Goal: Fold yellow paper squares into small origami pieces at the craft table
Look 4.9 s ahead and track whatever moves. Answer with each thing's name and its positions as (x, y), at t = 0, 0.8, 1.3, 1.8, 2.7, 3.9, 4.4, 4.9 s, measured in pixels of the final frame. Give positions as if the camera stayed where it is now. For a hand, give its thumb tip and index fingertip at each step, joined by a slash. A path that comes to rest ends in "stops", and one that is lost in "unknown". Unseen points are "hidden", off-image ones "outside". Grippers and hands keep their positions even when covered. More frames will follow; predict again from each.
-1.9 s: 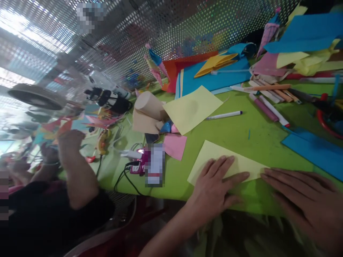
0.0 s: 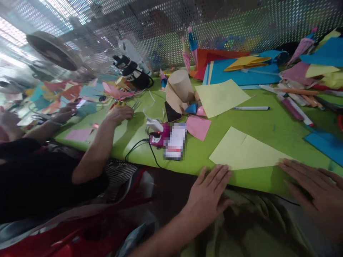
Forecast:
yellow origami paper: (248, 152) (243, 148) (245, 147) (246, 148) (258, 138) (268, 138) (270, 143) (278, 134)
left hand: (234, 201)/(232, 173) (233, 162)/(223, 141) (234, 155)/(225, 139) (233, 140)/(225, 131) (244, 120)/(242, 104) (235, 124)/(232, 122) (229, 126)/(233, 121) (245, 126)/(240, 123)
right hand: (290, 184)/(282, 163) (250, 145)/(250, 137) (249, 147)/(247, 133) (255, 144)/(251, 134) (267, 135)/(261, 133) (279, 125)/(280, 122) (283, 125)/(283, 125) (285, 127)/(277, 124)

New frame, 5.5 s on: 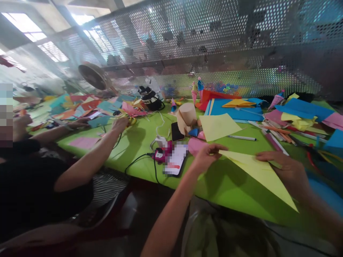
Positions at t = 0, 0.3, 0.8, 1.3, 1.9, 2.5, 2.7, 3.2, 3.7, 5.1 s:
yellow origami paper: (260, 170) (252, 180) (251, 180) (249, 182) (250, 183) (251, 186) (251, 186) (247, 187) (243, 184) (257, 165)
left hand: (223, 155)/(227, 148) (217, 176)/(234, 163) (230, 164)/(231, 163) (226, 163)/(227, 164) (223, 169)/(228, 166) (251, 196)/(237, 166) (255, 200)/(238, 166) (250, 196)/(237, 169) (234, 189)/(225, 165) (258, 211)/(256, 181)
right hand: (263, 162)/(258, 159) (264, 171)/(253, 167) (255, 168)/(254, 164) (257, 167)/(256, 169) (267, 177)/(255, 173) (270, 183)/(254, 173) (268, 182)/(255, 174) (241, 186)/(234, 167) (255, 193)/(248, 172) (273, 171)/(275, 171)

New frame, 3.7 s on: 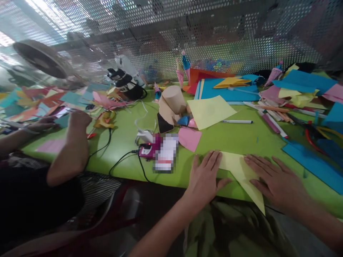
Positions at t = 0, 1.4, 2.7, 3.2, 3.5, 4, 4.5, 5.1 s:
yellow origami paper: (240, 171) (255, 151) (241, 164) (235, 169) (235, 173) (234, 163) stops
blue utility knife: (331, 150) (331, 150) (331, 150) (336, 157) (325, 166) (303, 185) (297, 188) (294, 187)
left hand: (231, 178)/(221, 154) (256, 198)/(254, 168) (242, 173)/(250, 162) (234, 182)/(245, 187) (233, 185)/(242, 189) (239, 171)/(241, 172) (241, 173)/(243, 173) (231, 172)/(253, 171)
right hand: (252, 179)/(245, 159) (272, 156)/(273, 155) (318, 161)/(314, 149) (333, 159)/outside unknown

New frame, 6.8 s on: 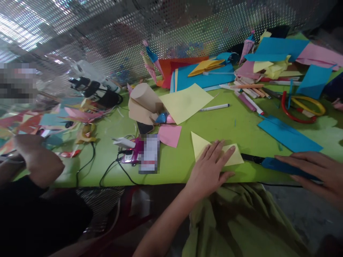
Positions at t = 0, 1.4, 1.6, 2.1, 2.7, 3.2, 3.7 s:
blue utility knife: (278, 165) (259, 177) (257, 176) (250, 180) (250, 181) (241, 187) (229, 188)
left hand: (235, 173)/(235, 147) (233, 166)/(235, 148) (223, 160)/(230, 148) (225, 160)/(231, 146) (218, 155)/(224, 141) (217, 154)/(223, 140) (215, 153)/(222, 140)
right hand: (294, 176)/(278, 157) (271, 183)/(256, 166) (273, 183)/(257, 165) (265, 186)/(251, 168) (262, 185)/(250, 165) (249, 188)/(241, 167) (239, 189)/(232, 170)

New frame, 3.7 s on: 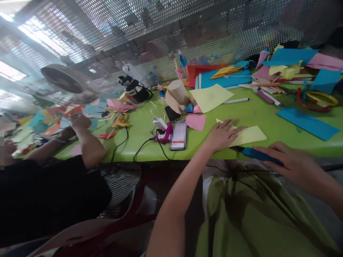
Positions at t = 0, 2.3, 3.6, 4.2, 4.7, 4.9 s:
yellow origami paper: (235, 134) (242, 130) (260, 129) (246, 130) (246, 138) (246, 137)
blue utility knife: (257, 154) (305, 118) stops
yellow paper strip: hidden (286, 101) (297, 101) stops
left hand: (238, 135)/(243, 126) (243, 123)/(234, 127) (247, 136)/(246, 127) (229, 138)/(221, 122) (229, 146)/(233, 139) (232, 148)/(236, 140)
right hand: (264, 161)/(254, 150) (307, 94)/(300, 91) (268, 123)/(277, 134) (264, 134)/(265, 121) (269, 140)/(257, 138) (270, 141)/(256, 136)

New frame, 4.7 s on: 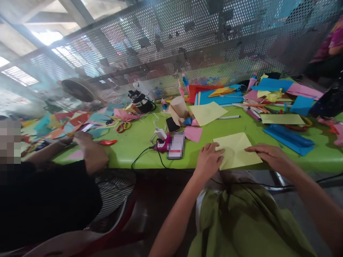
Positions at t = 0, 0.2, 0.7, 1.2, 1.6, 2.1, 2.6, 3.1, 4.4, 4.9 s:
yellow origami paper: (236, 151) (236, 150) (232, 147) (234, 146) (234, 148) (234, 148) (232, 144) (231, 145) (232, 147) (232, 144)
left hand: (221, 157)/(225, 151) (224, 159)/(227, 152) (227, 171)/(227, 156) (219, 149)/(218, 145) (217, 151)/(214, 141) (217, 149)/(215, 141) (218, 149)/(214, 141) (215, 148)/(214, 142) (233, 168)/(233, 149) (235, 172)/(231, 153)
right hand: (256, 153)/(246, 151) (256, 154)/(245, 149) (251, 151)/(248, 152) (246, 145)/(252, 148) (254, 154)/(245, 150) (257, 158)/(244, 147) unknown

